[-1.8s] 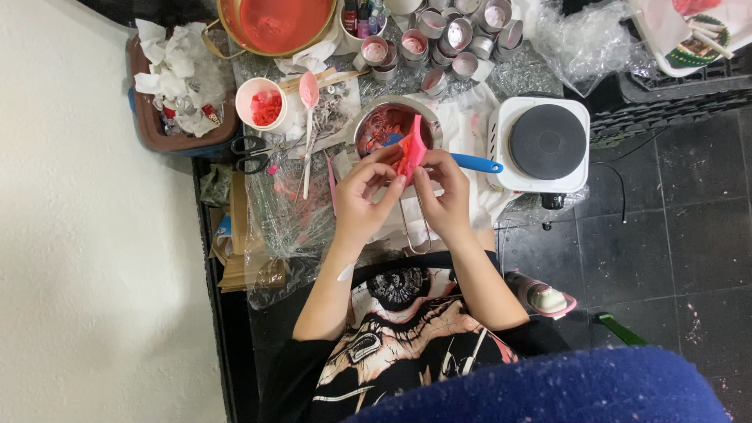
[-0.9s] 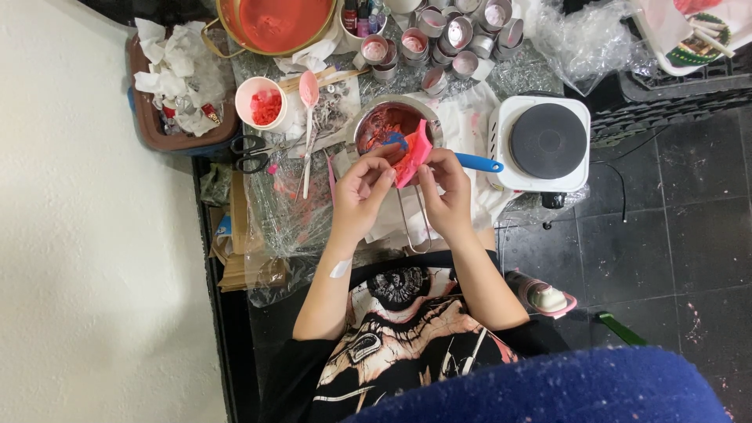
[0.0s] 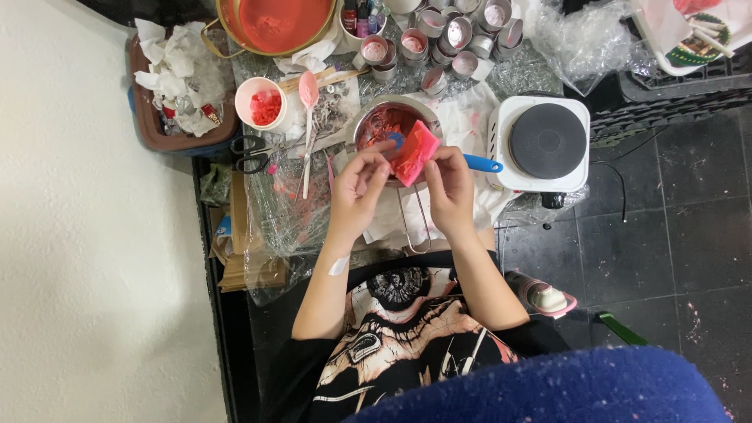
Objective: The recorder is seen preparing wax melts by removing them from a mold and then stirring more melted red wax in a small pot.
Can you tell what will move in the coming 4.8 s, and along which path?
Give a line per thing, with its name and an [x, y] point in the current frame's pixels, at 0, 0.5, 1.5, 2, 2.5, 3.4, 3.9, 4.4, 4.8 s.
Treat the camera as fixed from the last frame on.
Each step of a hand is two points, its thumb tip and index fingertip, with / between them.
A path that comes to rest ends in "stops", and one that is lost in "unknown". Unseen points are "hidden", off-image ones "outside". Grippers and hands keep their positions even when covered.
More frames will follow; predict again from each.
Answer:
left hand: [385, 169]/[388, 165] [389, 162]/[389, 145] [411, 176]/[400, 163] [403, 171]/[397, 164] [396, 166]/[397, 162] [399, 165]/[397, 161] [410, 164]/[402, 140] [407, 170]/[404, 147] [403, 169]/[398, 155]
right hand: [428, 162]/[426, 160] [438, 156]/[436, 153] [421, 171]/[428, 152] [419, 171]/[429, 154] [418, 172]/[428, 161] [413, 166]/[419, 152] [412, 169]/[412, 161] [418, 164]/[416, 153] [420, 165]/[416, 152]

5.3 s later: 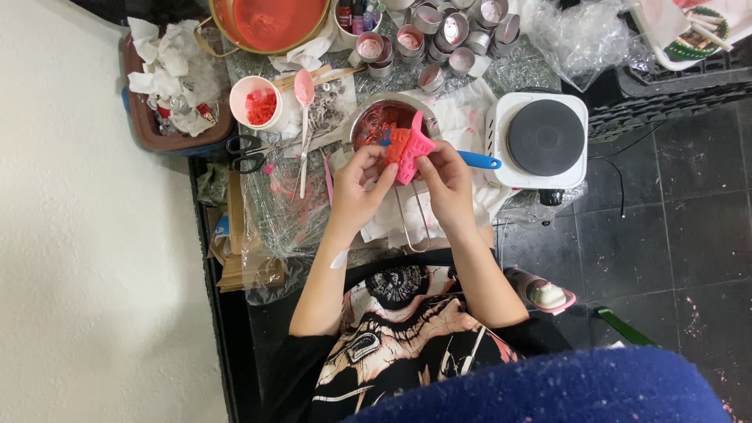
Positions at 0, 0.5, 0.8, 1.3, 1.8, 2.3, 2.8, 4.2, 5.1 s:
pink silicone alphabet mold: [415, 148] [414, 149] [408, 151] [408, 151] [411, 150] [413, 151] [417, 152] [428, 156] [432, 154]
red lettered wax slab: [397, 147] [396, 147] [391, 155] [387, 155] stops
left hand: [395, 168]/[389, 155] [393, 168]/[390, 154] [387, 158]/[388, 146] [382, 153]/[382, 150] [379, 153]/[378, 148] [376, 153]/[377, 147] [375, 152]/[378, 147] [371, 156]/[376, 151] [366, 156]/[373, 151]
right hand: [420, 159]/[418, 150] [421, 159]/[419, 151] [414, 164]/[413, 155] [416, 161]/[415, 152] [419, 159]/[420, 154] [424, 157]/[421, 149] [430, 154]/[425, 147] [449, 151]/[438, 144] [422, 157]/[433, 141]

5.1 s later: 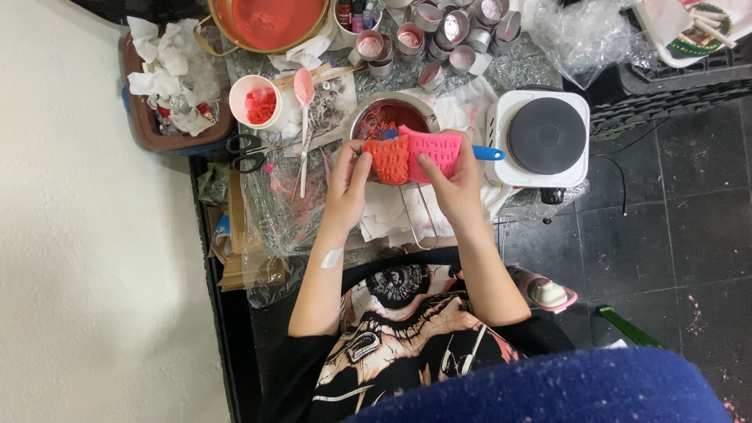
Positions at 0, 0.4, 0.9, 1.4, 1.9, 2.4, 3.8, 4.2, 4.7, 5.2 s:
red lettered wax slab: [388, 160] [386, 161] [384, 161] [381, 161] [380, 159] [378, 157] [376, 157] [374, 159] [374, 167] [370, 165]
left hand: [366, 156]/[373, 151] [361, 155]/[370, 149] [357, 155]/[366, 148] [352, 153]/[364, 149] [346, 152]/[363, 140] [379, 172]/[379, 154] [389, 167]/[382, 145] [393, 162]/[380, 151] [386, 168]/[371, 151] [369, 162]/[359, 147]
right hand: [422, 157]/[433, 141] [425, 154]/[433, 143] [427, 154]/[435, 142] [430, 154]/[435, 140] [431, 153]/[436, 140] [423, 161]/[428, 141] [422, 161]/[426, 149] [417, 168]/[430, 158] [427, 166]/[432, 152] [438, 158]/[450, 141]

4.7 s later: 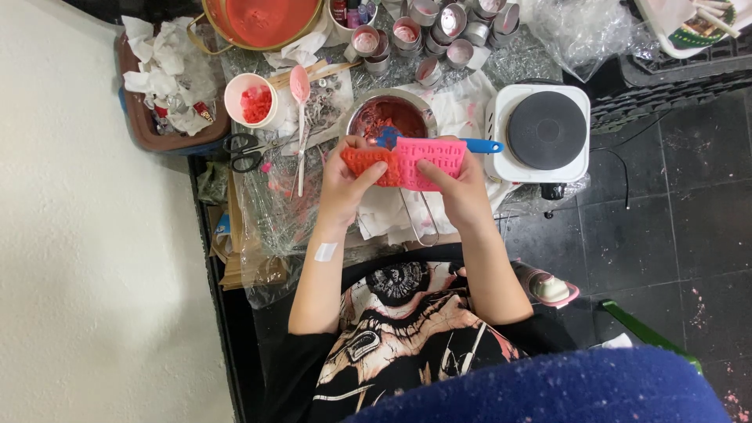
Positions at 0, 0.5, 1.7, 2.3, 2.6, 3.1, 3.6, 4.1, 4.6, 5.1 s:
pink silicone alphabet mold: [430, 163] [438, 155] [339, 190] [333, 188] stops
red lettered wax slab: [370, 166] [364, 164] [261, 218] [252, 233] [244, 233] [223, 234] [227, 233] [229, 234] [235, 234] [249, 229]
left hand: [382, 167]/[367, 150] [365, 161]/[354, 146] [267, 200]/[270, 181] [291, 213]/[288, 192] [288, 218]/[272, 197] [274, 220]/[272, 208] [271, 217]/[267, 204] [267, 227]/[264, 221] stops
right hand: [423, 164]/[428, 151] [434, 157]/[446, 140] [347, 215]/[354, 173] [326, 213]/[328, 205] [318, 214]/[321, 195] [311, 217]/[305, 199] [313, 218]/[297, 202] [310, 237]/[293, 224] [312, 230]/[293, 217] [323, 218]/[314, 207]

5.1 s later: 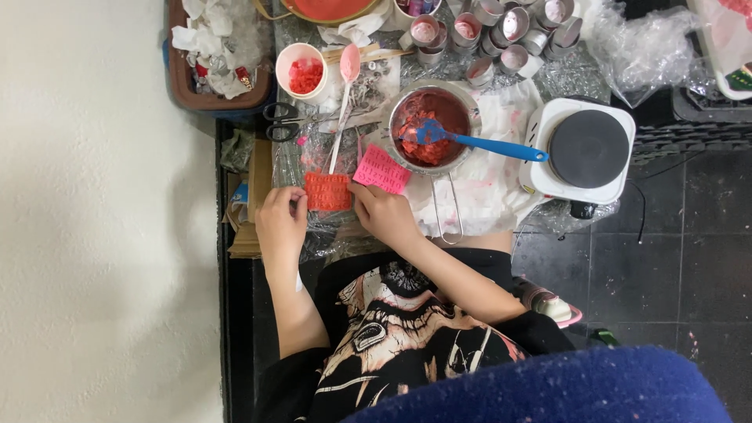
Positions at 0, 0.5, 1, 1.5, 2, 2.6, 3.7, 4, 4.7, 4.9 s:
pink silicone alphabet mold: [382, 172] [382, 172] [381, 171] [369, 171] [411, 163] [457, 163] [434, 156] [432, 169] [354, 154] [329, 152]
red lettered wax slab: [328, 192] [328, 194] [360, 195] stops
left hand: [305, 196]/[301, 194] [312, 195]/[312, 182] [359, 182]/[353, 172] [348, 188]/[341, 179] [392, 190]/[383, 177] [426, 148]/[426, 135] [417, 177]/[415, 156] [416, 182]/[420, 166] [343, 171]/[345, 155] [312, 166]/[310, 148]
right hand: [359, 200]/[352, 187] [361, 204]/[352, 188] [391, 201]/[387, 188] [386, 246]/[382, 208] [415, 211]/[426, 166] [466, 175]/[475, 149] [442, 177]/[447, 154] [433, 180]/[442, 168] [460, 144]/[457, 130] [447, 148]/[458, 145]

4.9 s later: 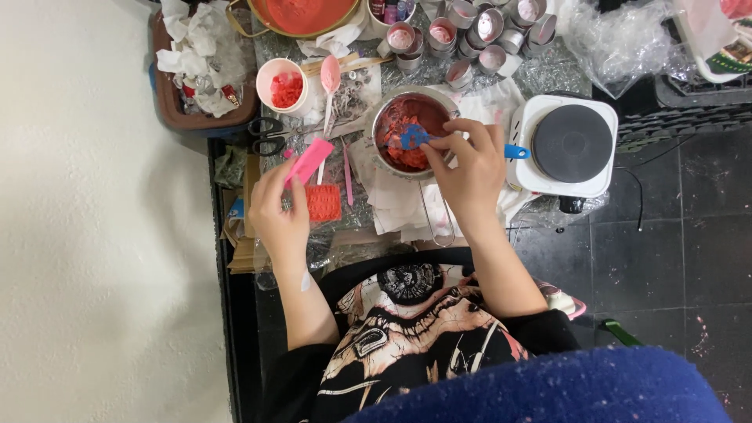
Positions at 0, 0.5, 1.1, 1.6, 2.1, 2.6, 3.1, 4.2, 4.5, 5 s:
pink silicone alphabet mold: [309, 161] [339, 139] [333, 143] [334, 152] stops
small steel melting pot: [416, 132] [416, 132] [416, 132] [410, 133] [408, 143] [415, 150] [443, 166] stops
blue silicone spatula: [509, 152] [461, 144] [473, 147] [455, 150] [460, 145] [464, 153] [482, 158] [481, 172] [469, 179] [479, 179]
left hand: [295, 176]/[290, 158] [328, 155]/[328, 141] [367, 178]/[370, 166] [420, 196]/[414, 185] [397, 215]/[374, 192] [395, 209]/[378, 200] [410, 218]/[395, 203] [408, 223]/[393, 223] stops
right hand: [427, 148]/[436, 144] [485, 146]/[514, 122] [498, 148]/[495, 143] [469, 144]/[464, 144] [479, 131]/[471, 135] [479, 143]/[475, 144] [503, 155]/[499, 154] [506, 173]/[498, 172] [481, 177]/[477, 173] [475, 182]/[495, 189]

